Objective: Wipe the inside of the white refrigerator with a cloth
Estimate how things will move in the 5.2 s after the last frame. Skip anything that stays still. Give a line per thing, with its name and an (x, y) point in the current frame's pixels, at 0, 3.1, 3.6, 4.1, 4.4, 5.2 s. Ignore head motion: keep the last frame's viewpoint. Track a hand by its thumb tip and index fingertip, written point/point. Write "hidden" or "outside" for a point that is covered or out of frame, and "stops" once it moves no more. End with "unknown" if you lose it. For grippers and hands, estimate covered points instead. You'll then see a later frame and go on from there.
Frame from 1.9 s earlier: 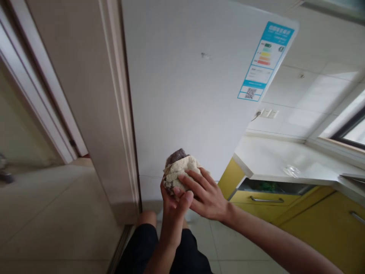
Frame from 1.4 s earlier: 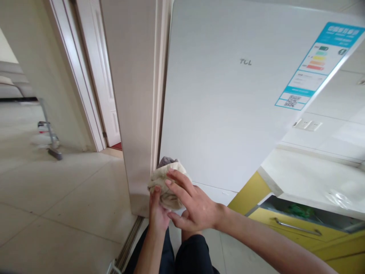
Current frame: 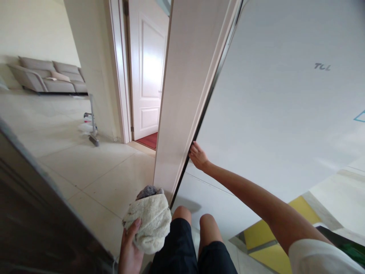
beige and gray cloth: (149, 219) hidden hidden (271, 208) (265, 222) outside
white upper refrigerator door: (282, 114) outside outside outside outside outside

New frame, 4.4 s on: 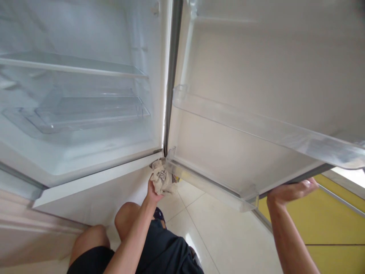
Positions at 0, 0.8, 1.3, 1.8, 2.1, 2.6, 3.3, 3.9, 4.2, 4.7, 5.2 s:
beige and gray cloth: (161, 177) (234, 226) (281, 230) (250, 232) (195, 198) (191, 183) (185, 137) (189, 166) (204, 175) (214, 179) (232, 187)
white upper refrigerator door: (259, 91) (258, 88) (246, 80) (245, 74) (244, 79) (249, 84) (250, 87) (250, 88) (246, 87) stops
left hand: (161, 172)/(166, 171) (230, 211)/(241, 214) (274, 214)/(270, 212) (247, 216)/(243, 217) (191, 191)/(183, 186) (197, 183)/(179, 170) (190, 146)/(169, 128) (192, 163)/(193, 160) (210, 175)/(211, 176) (221, 180)/(223, 181) (241, 189)/(243, 190)
right hand: (309, 183)/(300, 180) (307, 180)/(298, 174) (303, 170)/(294, 168) (301, 170)/(291, 166) (302, 169)/(290, 166) (302, 172)/(291, 169) (304, 177)/(292, 171) stops

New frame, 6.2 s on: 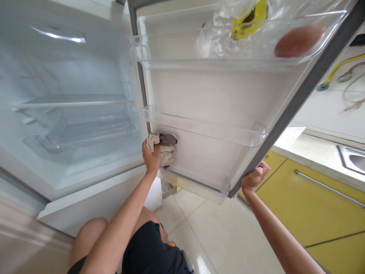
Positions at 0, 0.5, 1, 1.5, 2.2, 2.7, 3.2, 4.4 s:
beige and gray cloth: (163, 148) (197, 147) (228, 163) (209, 176) (171, 171) (176, 172) (193, 179) (164, 144)
left hand: (156, 145)/(151, 136) (202, 146)/(189, 133) (232, 170)/(232, 147) (209, 179)/(217, 174) (169, 168)/(174, 170) (173, 169)/(176, 170) (195, 177)/(196, 176) (158, 139)/(150, 131)

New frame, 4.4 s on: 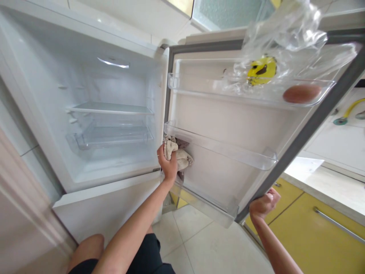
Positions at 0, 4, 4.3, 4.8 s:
beige and gray cloth: (177, 155) (144, 171) (155, 167) (223, 158)
white upper refrigerator door: (228, 129) (214, 130) stops
left hand: (172, 150)/(166, 142) (130, 176)/(138, 165) (119, 197)/(144, 168) (159, 194)/(164, 177)
right hand: (269, 193)/(264, 191) (149, 196)/(151, 169) (144, 185)/(160, 159) (207, 162)/(224, 154)

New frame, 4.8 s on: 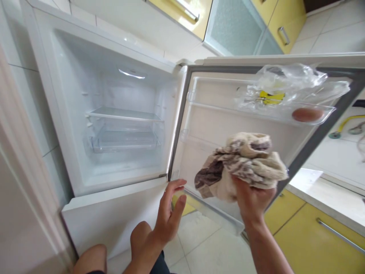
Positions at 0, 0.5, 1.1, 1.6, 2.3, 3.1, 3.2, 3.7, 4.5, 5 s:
beige and gray cloth: (242, 166) (354, 185) (283, 170) (193, 141) (195, 140) (196, 138) (200, 140) (244, 157) (230, 138) (195, 128)
white upper refrigerator door: (237, 137) (235, 143) (233, 142) (236, 145) (234, 148) stops
left hand: (181, 197)/(183, 182) (205, 203)/(208, 190) (202, 212)/(206, 198) (206, 212)/(205, 200) (203, 215)/(203, 202) (202, 216)/(204, 202) (202, 216)/(204, 202) (200, 214)/(205, 200) (202, 215)/(206, 200) (200, 214)/(207, 198)
right hand: (228, 168)/(243, 162) (352, 178)/outside (263, 178)/(289, 172) (189, 144)/(185, 136) unknown

